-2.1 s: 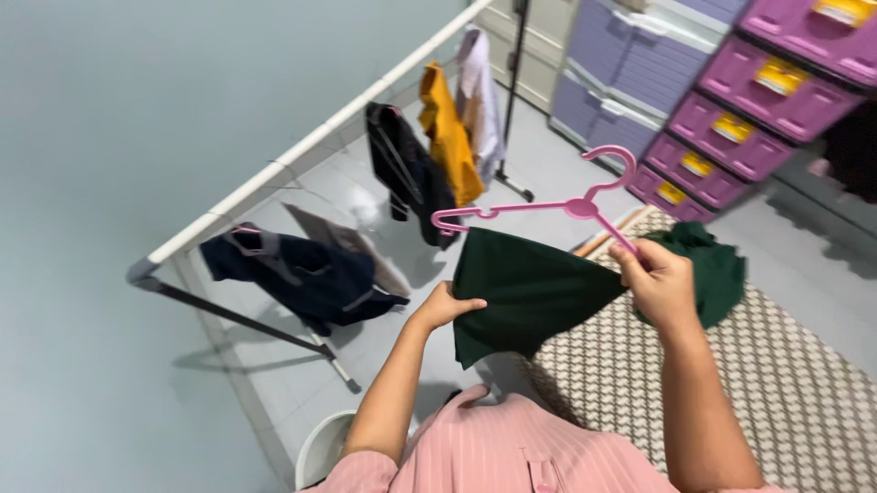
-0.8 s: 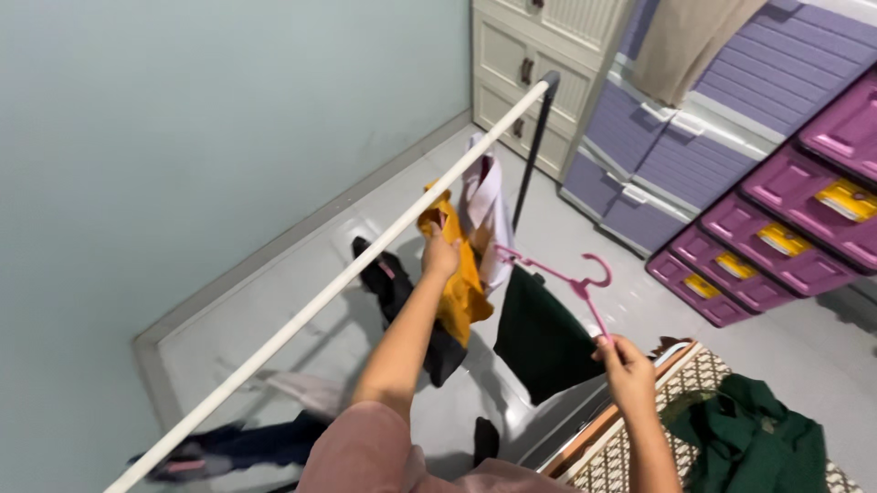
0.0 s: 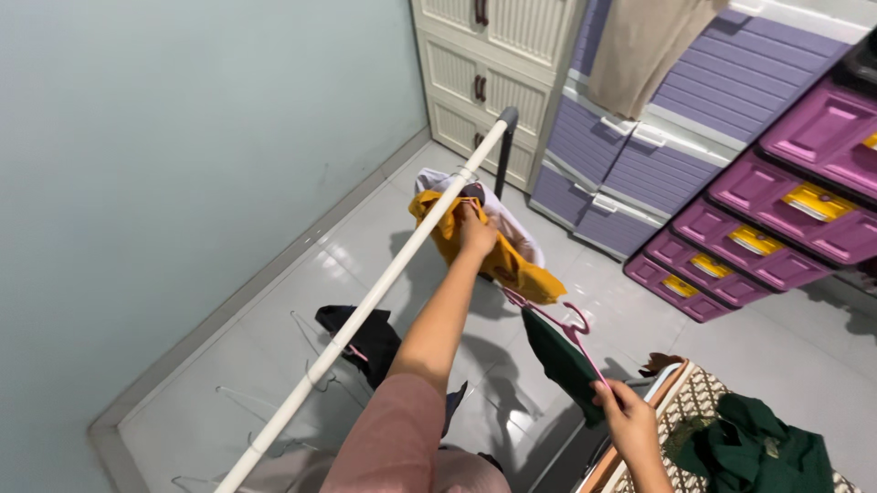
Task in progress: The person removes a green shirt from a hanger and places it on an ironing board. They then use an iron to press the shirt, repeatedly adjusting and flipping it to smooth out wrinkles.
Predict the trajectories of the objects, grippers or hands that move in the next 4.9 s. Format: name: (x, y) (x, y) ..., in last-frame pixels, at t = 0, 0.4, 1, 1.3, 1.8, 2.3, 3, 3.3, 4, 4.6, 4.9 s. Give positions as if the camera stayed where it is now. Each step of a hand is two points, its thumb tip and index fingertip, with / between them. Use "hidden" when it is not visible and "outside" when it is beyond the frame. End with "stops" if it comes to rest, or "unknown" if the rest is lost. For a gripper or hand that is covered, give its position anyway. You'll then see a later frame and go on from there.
dark green cloth on pink hanger: (562, 353) (483, 326) (411, 326) stops
green shirt with gold trim: (756, 449) (756, 449) (756, 449) (756, 449) outside outside outside outside outside outside outside
mustard yellow shirt: (491, 249) (547, 423) stops
left hand: (496, 216)/(465, 196) (449, 341)/(437, 334) (441, 406)/(429, 389) (494, 462)/(485, 435) outside/(565, 484) outside outside outside outside outside outside
right hand: (601, 387)/(598, 385) (514, 330)/(517, 328) (496, 346)/(504, 324) (648, 474)/(677, 481) outside outside outside outside outside unknown

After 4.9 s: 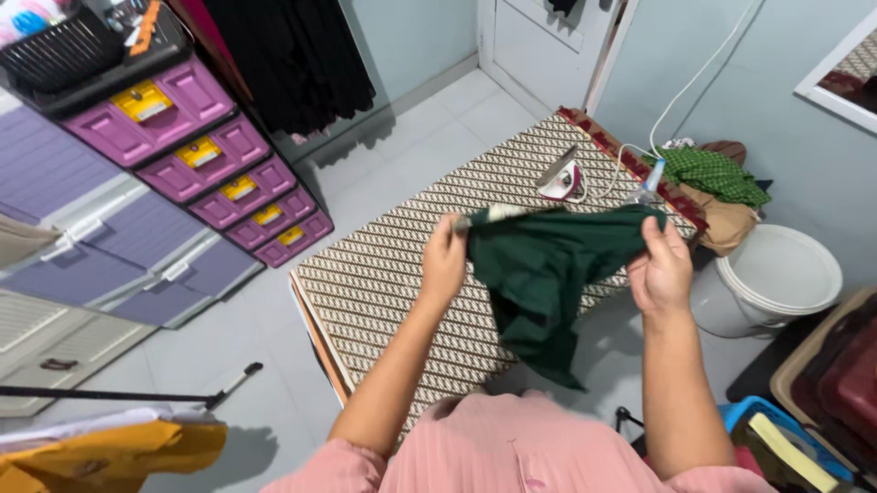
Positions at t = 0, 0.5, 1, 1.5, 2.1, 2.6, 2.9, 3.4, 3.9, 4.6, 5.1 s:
green shirt with gold trim: (548, 274) (440, 270) (437, 278) (438, 220) (489, 266) (481, 264) (477, 268) (473, 265) (478, 270) (490, 270) (488, 252)
left hand: (464, 226)/(470, 221) (473, 221)/(470, 210) (419, 228)/(420, 235) (468, 227)/(441, 195) (468, 246)/(474, 249) (453, 250)/(465, 244) (446, 242)/(462, 237) (475, 264)/(474, 255) (500, 273)/(492, 259) (477, 255)/(490, 247) (490, 235)/(485, 233)
right hand: (653, 223)/(642, 212) (486, 239)/(473, 228) (439, 320)/(438, 313) (464, 226)/(455, 214) (496, 218)/(493, 209) (512, 242)/(507, 227) (503, 245)/(502, 229) (500, 247)/(490, 222) (502, 242)/(496, 223) (512, 257)/(514, 259) (529, 211)/(527, 213)

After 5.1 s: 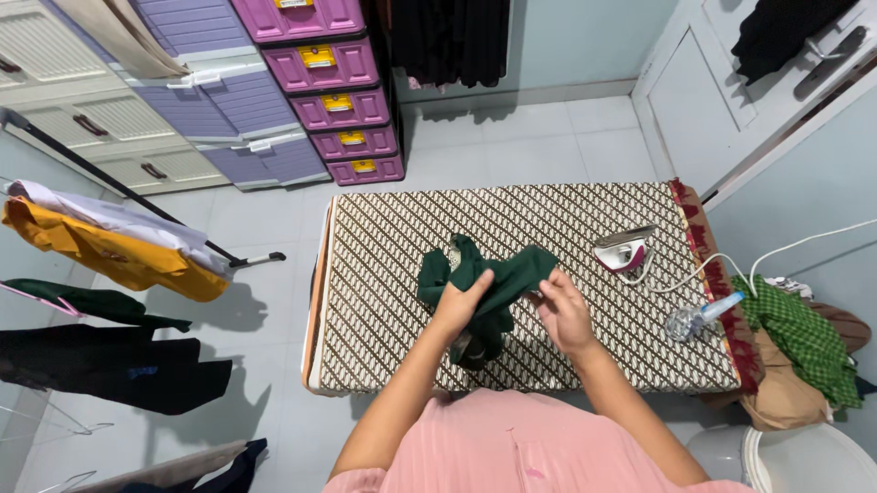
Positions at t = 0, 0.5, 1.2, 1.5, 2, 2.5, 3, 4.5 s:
green shirt with gold trim: (485, 293) (472, 300) (453, 289) (446, 275) (384, 333) (391, 301) (392, 297) (472, 319)
left hand: (495, 279)/(496, 273) (479, 316)/(482, 286) (396, 256)/(405, 256) (357, 233)/(372, 232) (415, 284)/(408, 300) (311, 204)/(308, 228) (430, 297)/(433, 262) (482, 317)/(480, 301)
right hand: (545, 279)/(541, 280) (503, 302)/(496, 257) (592, 283)/(596, 259) (644, 284)/(674, 262) (414, 314)/(407, 294) (465, 265)/(468, 257) (445, 263)/(444, 259) (505, 312)/(519, 317)

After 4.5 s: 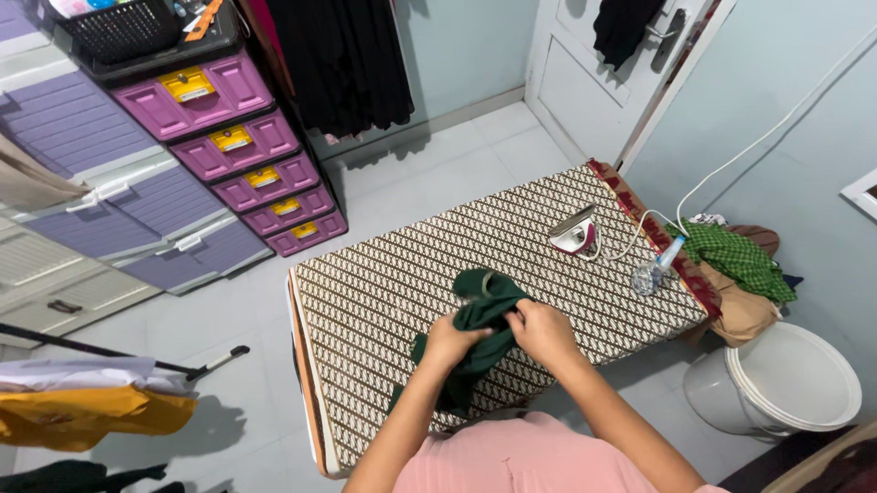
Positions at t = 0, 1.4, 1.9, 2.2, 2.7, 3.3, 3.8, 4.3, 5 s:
green shirt with gold trim: (477, 336) (482, 344) (475, 351) (476, 351) (496, 348) (497, 354) (485, 355) (498, 344) (505, 336)
left hand: (484, 330)/(476, 317) (485, 314)/(476, 311) (481, 301)/(485, 306) (480, 302)/(483, 305) (495, 331)/(493, 329) (528, 345)/(532, 336) (527, 329)/(527, 325) (504, 313)/(513, 309) (513, 312)/(518, 306)
right hand: (505, 317)/(518, 317) (520, 302)/(517, 297) (501, 326)/(500, 319) (494, 328)/(492, 314) (526, 320)/(528, 310) (531, 320)/(534, 310) (523, 329)/(519, 310) (537, 320)/(537, 303) (553, 301)/(541, 297)

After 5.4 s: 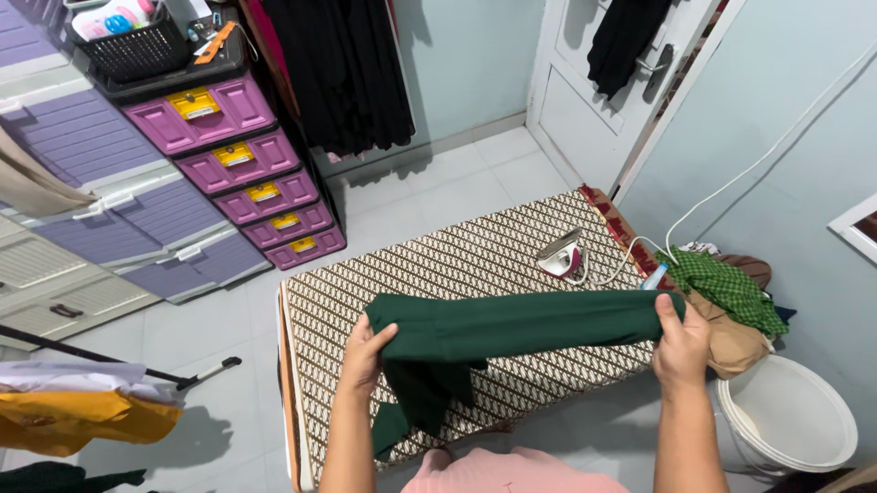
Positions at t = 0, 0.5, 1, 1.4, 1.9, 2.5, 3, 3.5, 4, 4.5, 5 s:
green shirt with gold trim: (459, 342) (449, 343) (394, 287) (419, 220) (391, 295) (389, 304) (387, 305) (385, 303) (386, 303) (385, 301) (397, 301)
left hand: (395, 327)/(388, 304) (388, 305)/(384, 285) (349, 212)/(355, 201) (345, 224)/(351, 210) (398, 370)/(396, 366) (381, 381)/(382, 376) (381, 379)/(382, 374) (379, 379)/(383, 371) (375, 383)/(380, 374) (471, 345)/(473, 329) (481, 340)/(480, 321)
right hand: (667, 300)/(656, 297) (666, 294)/(666, 296) (576, 246)/(592, 256) (607, 208)/(608, 209) (529, 312)/(533, 313) (504, 326)/(518, 326) (504, 327)/(509, 332) (505, 324)/(516, 307) (514, 329)/(513, 329) (536, 303)/(539, 302) (525, 314)/(530, 300)

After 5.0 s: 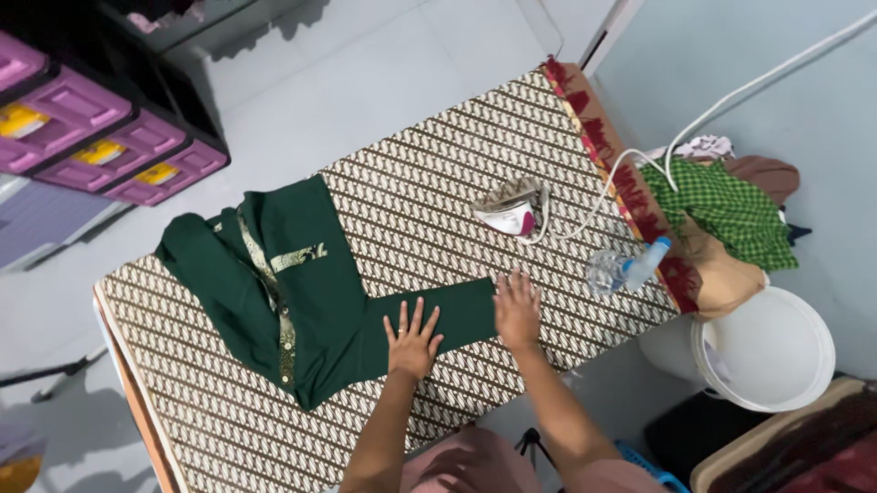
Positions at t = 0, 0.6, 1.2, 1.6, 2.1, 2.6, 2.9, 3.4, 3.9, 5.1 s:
clear spray bottle with blue nozzle: (625, 268) (615, 278) (491, 414) (579, 415) (666, 303) (653, 285) (629, 278) stops
white and magenta iron: (508, 212) (508, 212) (508, 212) (508, 212) (508, 212) (508, 212) (515, 220) (435, 324) (423, 309) (424, 329)
left hand: (441, 336)/(437, 307) (429, 407)/(437, 382) (374, 449)/(373, 431) (354, 477)/(352, 457) (380, 420)/(375, 399) (405, 402)/(397, 388) (386, 431)/(380, 417) (379, 430)/(377, 416) (385, 392)/(376, 366) (326, 372)/(327, 379)
right hand: (494, 294)/(500, 272) (602, 257)/(644, 229) (458, 396)/(456, 383) (551, 390)/(557, 377) (676, 262)/(687, 260) (628, 271)/(663, 277) (506, 228)/(523, 217) (419, 345)/(433, 327) (400, 321)/(421, 306) (415, 349)/(427, 330)

